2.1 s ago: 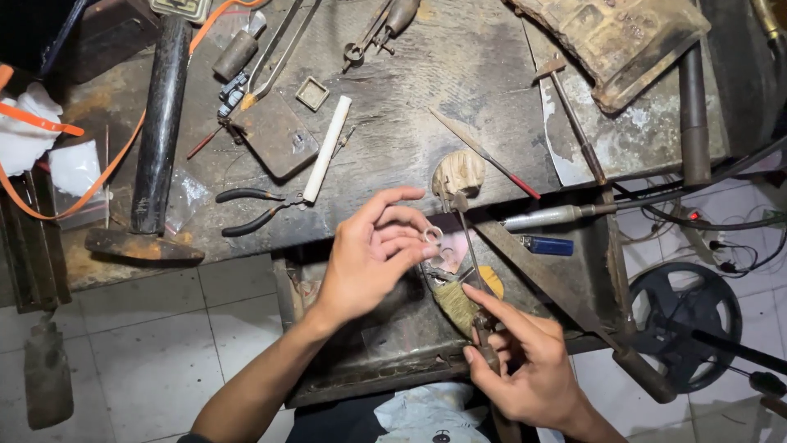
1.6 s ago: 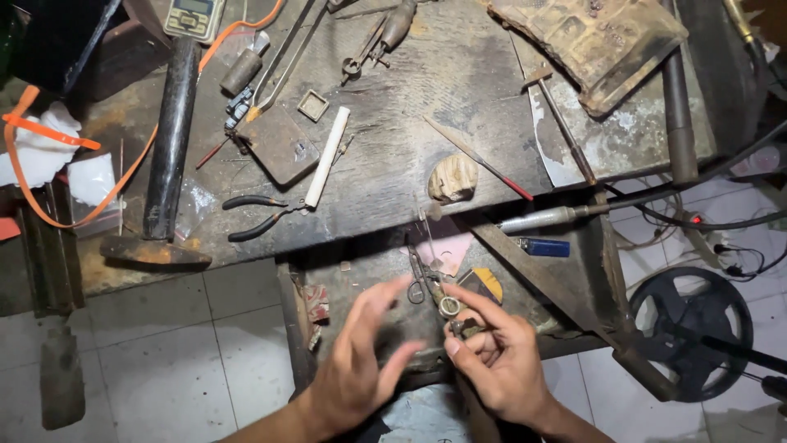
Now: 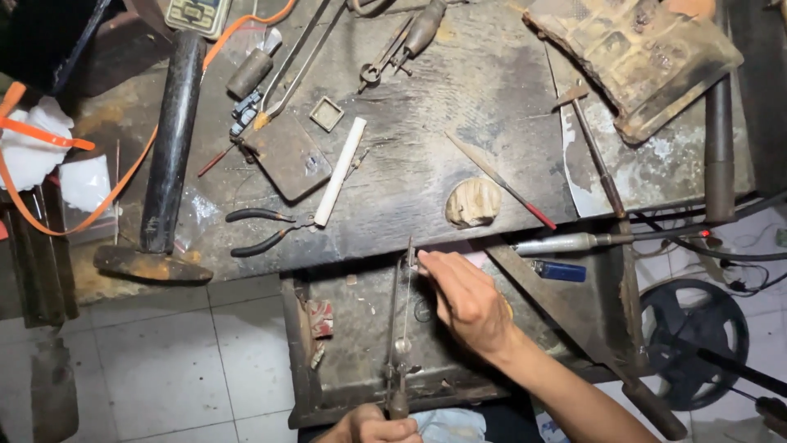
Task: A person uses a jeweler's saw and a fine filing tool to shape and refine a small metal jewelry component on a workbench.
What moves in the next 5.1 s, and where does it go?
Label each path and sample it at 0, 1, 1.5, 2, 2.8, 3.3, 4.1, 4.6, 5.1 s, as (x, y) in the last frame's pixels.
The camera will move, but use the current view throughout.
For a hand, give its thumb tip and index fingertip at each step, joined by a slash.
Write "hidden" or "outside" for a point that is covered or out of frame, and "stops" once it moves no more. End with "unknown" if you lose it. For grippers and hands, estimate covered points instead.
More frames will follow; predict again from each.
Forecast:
jeweler's saw with wooden handle: (395, 322) (413, 325) (418, 346) (533, 355) (546, 260) (543, 261) (524, 270) (517, 269) (508, 285)
small silver ring: (402, 346) (399, 337) (411, 351) (447, 313) (492, 266) (494, 274) (482, 282) (480, 280) (473, 295)
white wax stick: (341, 171) (341, 171) (341, 171) (341, 171) (481, 250) (486, 264) (440, 258) (445, 272) (429, 257)
left hand: (401, 430)/(390, 422) (381, 407)/(390, 410) outside (479, 389)/(489, 353) (477, 265)/(484, 239) (480, 277)/(494, 267) (443, 252)/(464, 253) (447, 270)/(469, 262) (430, 251)/(445, 267)
right hand: (429, 268)/(422, 255) (421, 251)/(434, 277) (444, 294)/(447, 310) (531, 407)/(523, 373) (501, 323)/(519, 298) (497, 323)/(514, 300) (488, 330)/(505, 311) (484, 328)/(502, 310) (485, 339)/(502, 322)

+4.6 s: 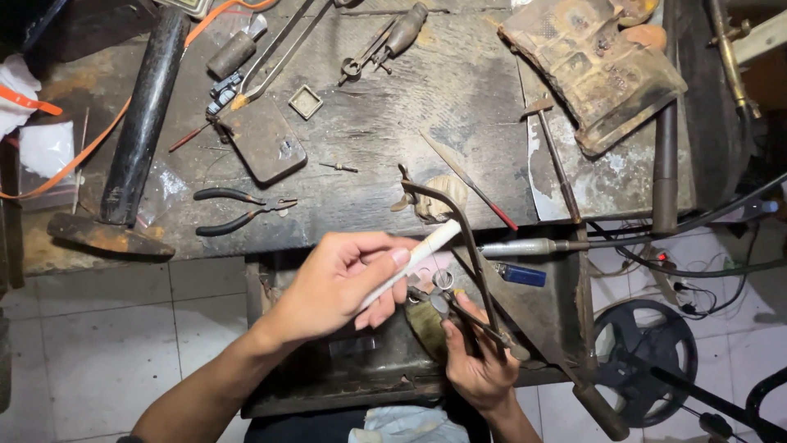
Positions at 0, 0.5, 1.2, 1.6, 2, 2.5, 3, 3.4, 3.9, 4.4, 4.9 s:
jeweler's saw with wooden handle: (478, 271) (469, 285) (508, 148) (507, 183) (497, 192) (459, 207) (468, 205) (492, 204) (489, 207) (485, 200) (488, 220)
small silver ring: (443, 279) (436, 293) (460, 176) (457, 169) (458, 176) stops
white wax stick: (407, 265) (392, 249) (301, 175) stops
left hand: (408, 261)/(431, 256) (394, 242)/(408, 259) (449, 187)/(479, 154) (452, 178)/(456, 159) (453, 182)/(443, 177) (451, 182)/(433, 186) (453, 181)/(438, 187) stops
right hand: (444, 327)/(462, 309) (443, 336)/(461, 320) (465, 248)/(501, 198) (474, 282)/(506, 228) (471, 308)/(502, 257) (479, 294)/(483, 260) (475, 286)/(483, 265) (476, 292)/(485, 262) (475, 295)/(483, 266) (473, 291)/(480, 260) (481, 310)/(487, 281)

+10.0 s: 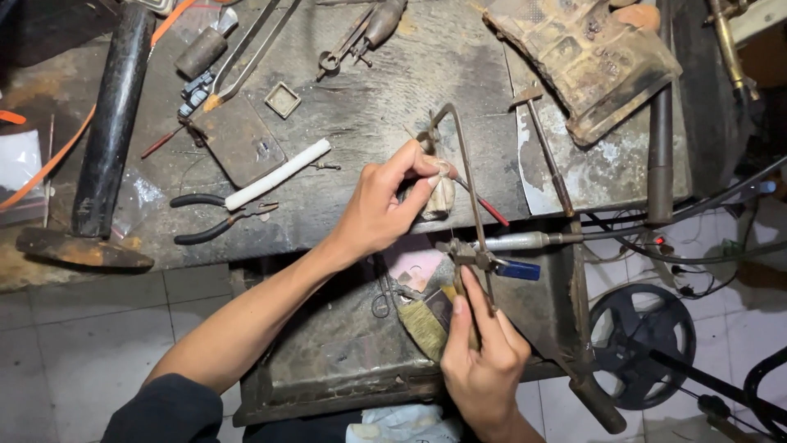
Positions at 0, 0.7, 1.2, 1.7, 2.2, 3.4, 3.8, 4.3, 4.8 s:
jeweler's saw with wooden handle: (475, 212) (473, 225) (474, 219) (475, 212) (474, 212) (475, 200) (492, 189) (483, 184) (487, 183)
left hand: (428, 181)/(428, 183) (428, 180)/(427, 183) (427, 181)/(428, 184) (430, 180)/(430, 182) (428, 180)/(430, 183) (427, 181)/(430, 184) (434, 174)/(442, 169) (431, 175)/(453, 155) (438, 170)/(445, 152)
right hand: (461, 305)/(469, 277) (463, 314)/(469, 285) (464, 313)/(470, 284) (466, 308)/(470, 280) (465, 311)/(472, 281) (472, 298)/(477, 265) (481, 293)/(487, 258) (470, 288)/(480, 251) (461, 295)/(482, 251)

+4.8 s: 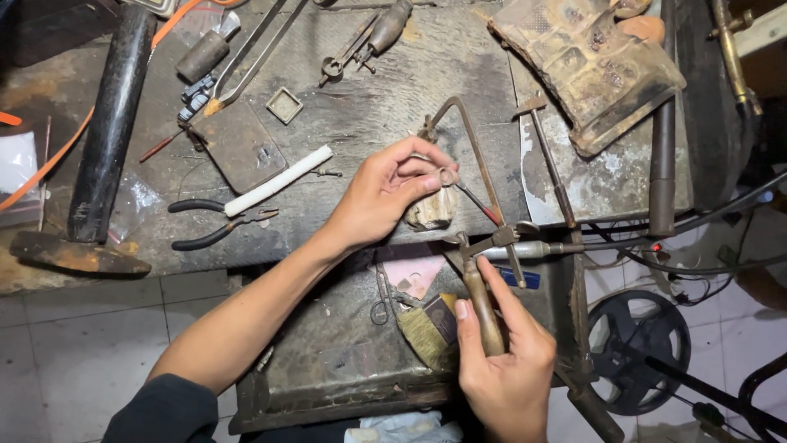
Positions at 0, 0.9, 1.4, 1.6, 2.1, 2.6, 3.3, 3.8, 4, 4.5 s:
jeweler's saw with wooden handle: (491, 194) (480, 207) (481, 191) (481, 190) (465, 198) (478, 187) (480, 171) (486, 176) (488, 195) (478, 167)
left hand: (441, 179)/(448, 161) (441, 188)/(429, 182) (439, 180)/(425, 182) (441, 180)/(426, 182) (441, 184)/(422, 181) (442, 181)/(420, 181) (445, 181)/(421, 188) (447, 181)/(429, 189) (445, 182)/(424, 188) (449, 181)/(422, 191)
right hand: (463, 307)/(484, 263) (464, 304)/(477, 269) (475, 295)/(486, 257) (477, 297)/(485, 255) (464, 298)/(472, 261) (468, 293)/(478, 254) (463, 275)/(472, 239) (466, 287)/(477, 250) (464, 301)/(475, 262) (461, 277)/(471, 239)

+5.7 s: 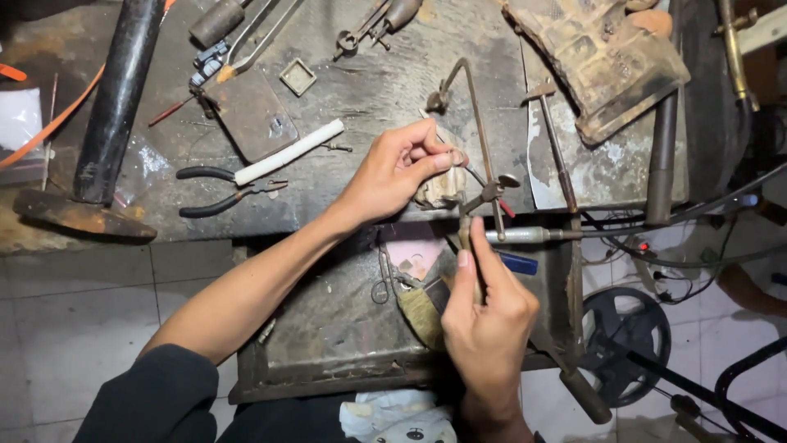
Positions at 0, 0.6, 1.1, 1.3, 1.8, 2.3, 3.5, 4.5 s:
jeweler's saw with wooden handle: (483, 151) (488, 150) (496, 183) (490, 158) (489, 170) (489, 169) (477, 152) (503, 145)
left hand: (457, 160)/(438, 168) (457, 159)/(434, 169) (455, 158)/(430, 165) (456, 158)/(434, 168) (456, 160)/(432, 169) (457, 159)/(431, 167) (454, 162)/(432, 167) (452, 147)/(464, 146)
right hand: (467, 266)/(478, 229) (465, 264)/(478, 228) (462, 282)/(479, 245) (461, 266)/(477, 229) (465, 277)/(478, 243) (460, 275)/(476, 241) (477, 259)/(491, 228) (480, 249)/(490, 216)

